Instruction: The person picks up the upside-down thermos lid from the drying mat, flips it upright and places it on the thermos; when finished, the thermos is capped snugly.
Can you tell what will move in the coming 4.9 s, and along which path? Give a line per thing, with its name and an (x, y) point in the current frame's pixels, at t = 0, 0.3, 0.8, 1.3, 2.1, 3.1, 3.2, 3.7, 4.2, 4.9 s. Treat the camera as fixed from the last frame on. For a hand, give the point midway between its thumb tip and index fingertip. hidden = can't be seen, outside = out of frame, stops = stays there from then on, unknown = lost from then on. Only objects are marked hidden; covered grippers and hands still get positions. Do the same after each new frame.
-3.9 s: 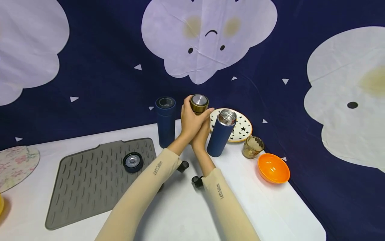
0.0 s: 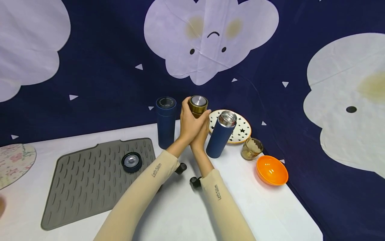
left hand: (200, 103) (201, 102) (197, 105) (179, 124) (118, 149) (130, 160) (131, 160) (132, 160) (133, 165) (133, 164)

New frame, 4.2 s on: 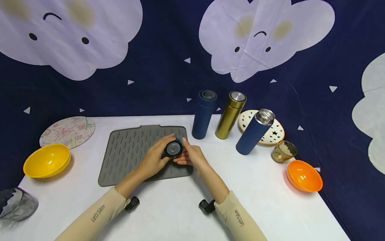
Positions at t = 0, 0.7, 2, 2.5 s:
left hand: (173, 148) (174, 148) (177, 153) (182, 151)
right hand: (179, 145) (178, 147) (179, 152) (187, 149)

